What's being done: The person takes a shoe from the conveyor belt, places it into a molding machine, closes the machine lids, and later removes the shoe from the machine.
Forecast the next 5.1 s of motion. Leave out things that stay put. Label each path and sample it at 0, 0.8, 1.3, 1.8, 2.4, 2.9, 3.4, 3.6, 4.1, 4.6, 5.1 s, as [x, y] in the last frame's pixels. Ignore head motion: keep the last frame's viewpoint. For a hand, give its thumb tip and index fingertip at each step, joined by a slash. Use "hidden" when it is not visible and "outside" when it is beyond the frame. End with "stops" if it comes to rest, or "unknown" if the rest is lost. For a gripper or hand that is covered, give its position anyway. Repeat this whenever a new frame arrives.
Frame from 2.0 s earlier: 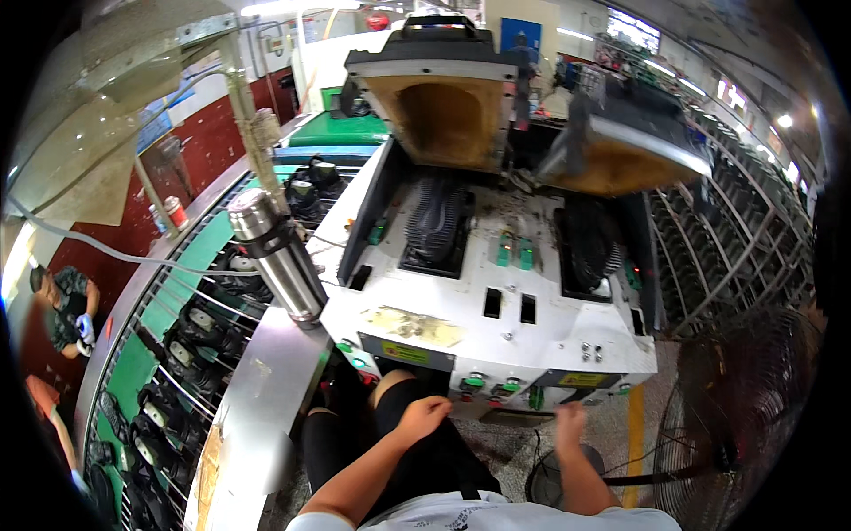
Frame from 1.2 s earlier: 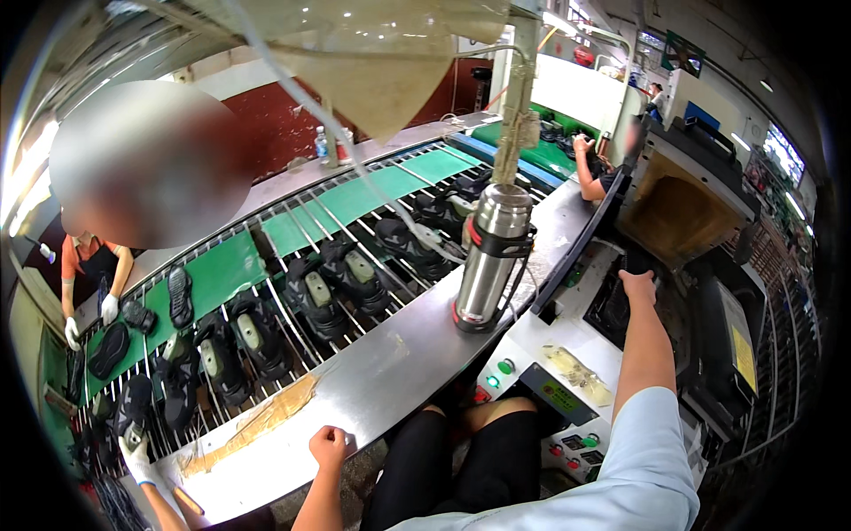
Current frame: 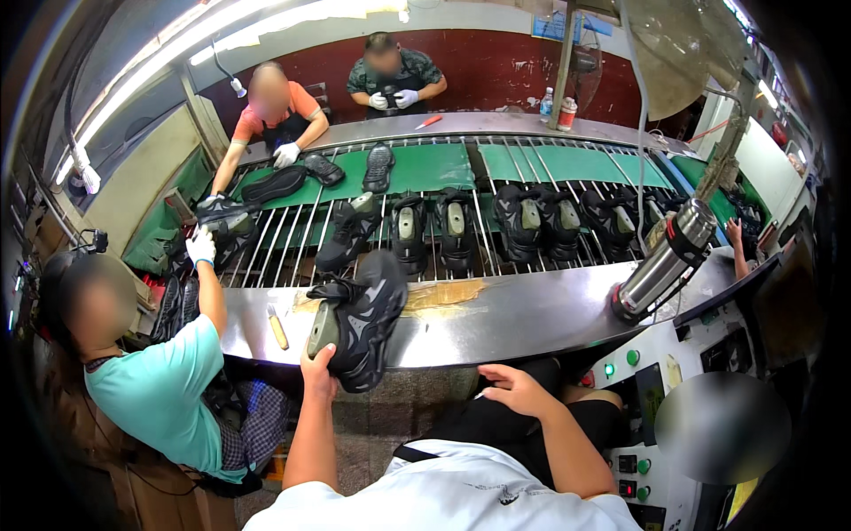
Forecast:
left hand: [333, 348]/[330, 326] [348, 352]/[326, 343] [348, 354]/[329, 346] [346, 355]/[326, 346] [334, 251]/[335, 254] [386, 270]/[383, 267] [394, 274]/[390, 265] [394, 277]/[390, 267] [396, 280]/[392, 271] [398, 296]/[397, 289] [412, 308]/[411, 297]
right hand: [486, 390]/[481, 370] [544, 409]/[546, 407] [543, 413]/[545, 412] [543, 414]/[544, 413] [541, 416]/[542, 415] [541, 423]/[542, 420] stops

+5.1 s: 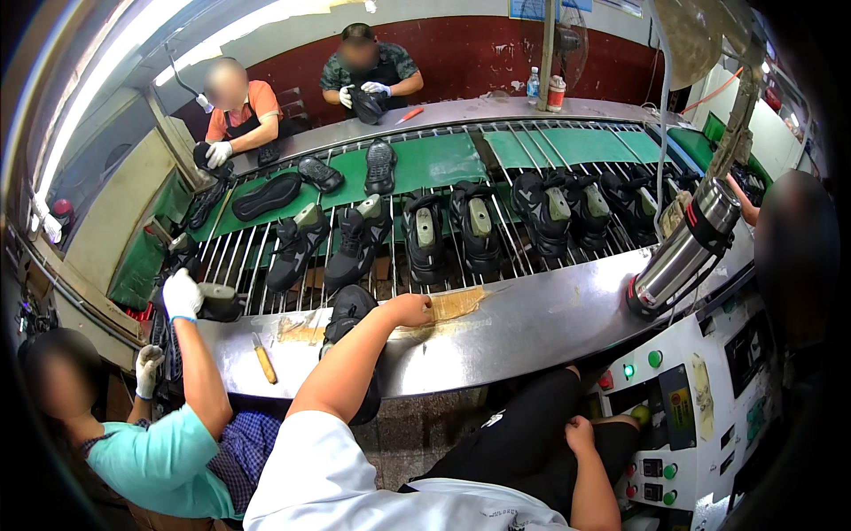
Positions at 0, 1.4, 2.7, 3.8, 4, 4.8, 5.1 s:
black sneaker on a green last: hidden hidden [461, 338] [415, 321] [418, 326] [432, 329] [431, 328]
left hand: [430, 320]/[427, 306] [434, 342]/[428, 339] [430, 359]/[434, 336] [405, 339]/[376, 311] [407, 341]/[389, 309] [433, 335]/[417, 307] [432, 331]/[415, 303]

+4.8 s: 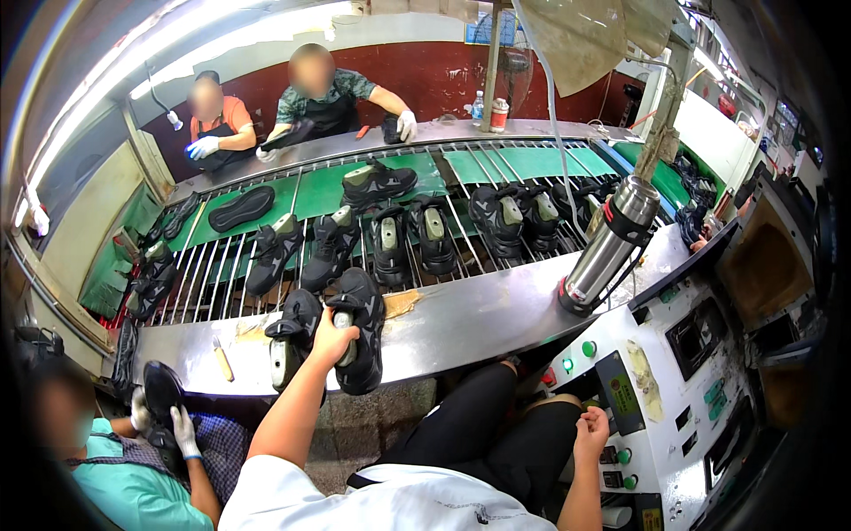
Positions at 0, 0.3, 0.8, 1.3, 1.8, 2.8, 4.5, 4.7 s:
black sneaker on a green last: [379, 183] [379, 183] [379, 183] [379, 183] [383, 186] [533, 359] [735, 436] [735, 436]
left hand: [355, 333]/[341, 308] [354, 329]/[340, 305] [351, 327]/[331, 302] [361, 205]/[351, 189] [372, 188]/[363, 180] [487, 385]/[483, 358] [614, 484]/[609, 486] [585, 443]/[583, 445]
right hand: [581, 420]/[588, 409] [570, 433]/[577, 421] [537, 417]/[540, 406] [500, 327]/[501, 322] [495, 328]/[495, 327] [543, 399]/[574, 349] outside [604, 515]/[605, 514]

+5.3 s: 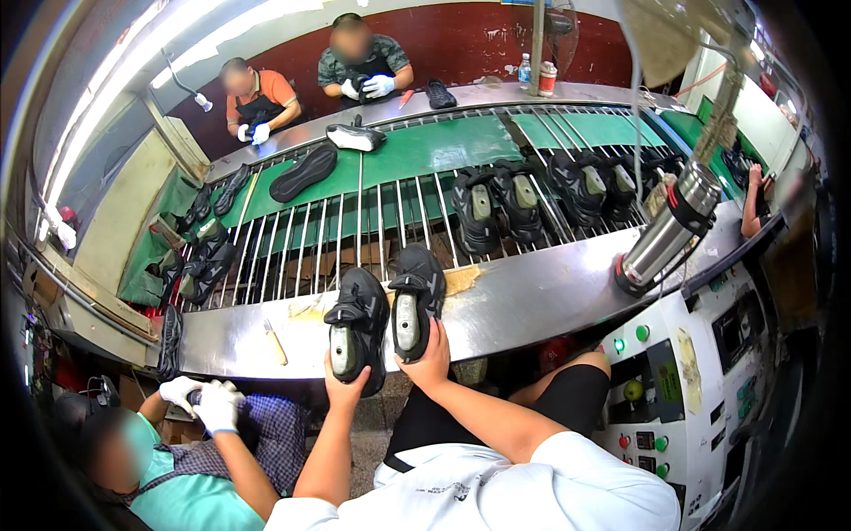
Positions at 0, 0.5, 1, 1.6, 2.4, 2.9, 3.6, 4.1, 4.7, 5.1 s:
black sneaker on a green last: [356, 328] [370, 250] [374, 227] [390, 226] stops
black sneaker on a green last: [416, 299] [435, 242] [438, 216] [449, 213] stops
black sneaker on a whitish last: [303, 173] [303, 173] [303, 173] [303, 173] [312, 168] [294, 245] [573, 377] [751, 354] [745, 331] [745, 326]
left hand: [368, 371]/[333, 351] [382, 270]/[353, 257] [388, 253]/[358, 238] [316, 222]/[309, 213] [304, 192]/[306, 162] [259, 257]/[279, 253] [502, 406]/[511, 399] [498, 349]/[499, 350] [472, 345]/[473, 348] [556, 333]/[553, 328]
right hand: [401, 355]/[436, 320] [421, 270]/[453, 245] [432, 253]/[460, 223] [471, 289]/[478, 273] [465, 302]/[468, 300] [459, 291]/[461, 287] [576, 430]/[566, 380] [767, 362]/[771, 357] [757, 308]/[768, 322] [710, 397]/[725, 388]

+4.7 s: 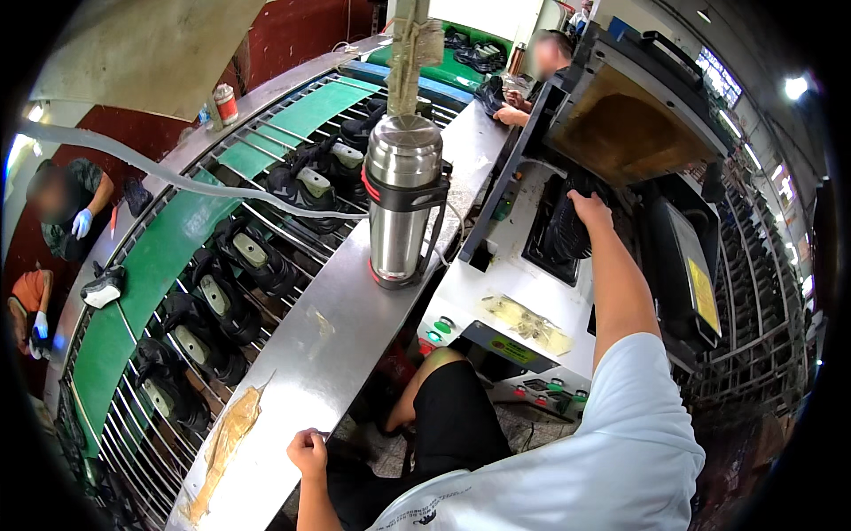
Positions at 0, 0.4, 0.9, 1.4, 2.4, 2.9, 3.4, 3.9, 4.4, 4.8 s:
black sneaker on a green last: hidden hidden [660, 304] [655, 295] [667, 373] [334, 441] [137, 433] [154, 403] stops
left hand: [312, 433]/[315, 434] [367, 374]/[363, 364] [383, 356]/[385, 358] [287, 403]/[274, 392] [222, 326]/[206, 314] [287, 518]/[271, 450] [144, 457]/[127, 441] [162, 415]/[138, 408] [231, 440]/[211, 436] [267, 448]/[246, 441]
right hand: [573, 195]/[595, 194] [576, 319]/[586, 299] [665, 297]/[681, 289] [666, 267]/[677, 264] [696, 388]/[692, 383] [407, 471]/[379, 407] [499, 396]/[497, 383] [531, 452]/[533, 449] [492, 418]/[490, 411] [412, 438]/[413, 433]

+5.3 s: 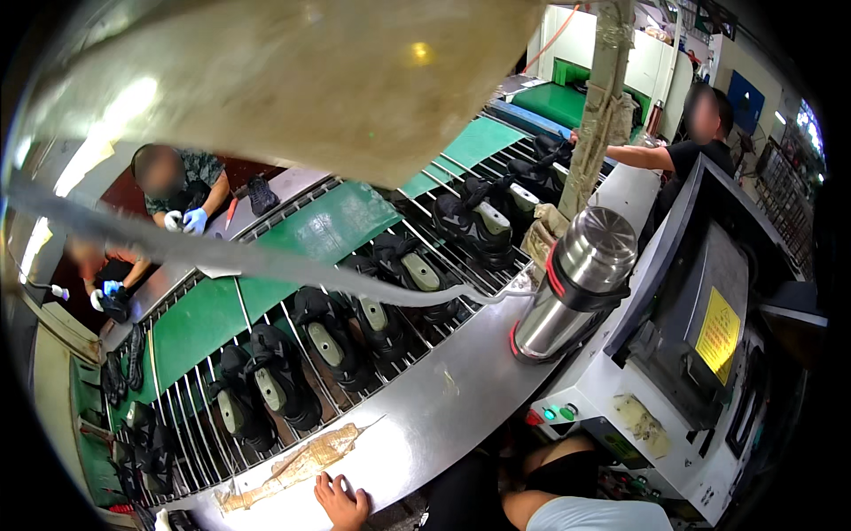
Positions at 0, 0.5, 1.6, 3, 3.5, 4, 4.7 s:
black sneaker on a whitish last: hidden hidden hidden [718, 338] [718, 338] [718, 338] [719, 306]
left hand: [359, 491]/[331, 471] [345, 472]/[330, 460] [343, 469]/[332, 460] [338, 482]/[328, 472] [346, 467]/[335, 456] [345, 467]/[335, 456] [360, 466]/[346, 458]
right hand: [491, 477]/[495, 472] [486, 469]/[489, 461] [680, 474]/[682, 472] unknown

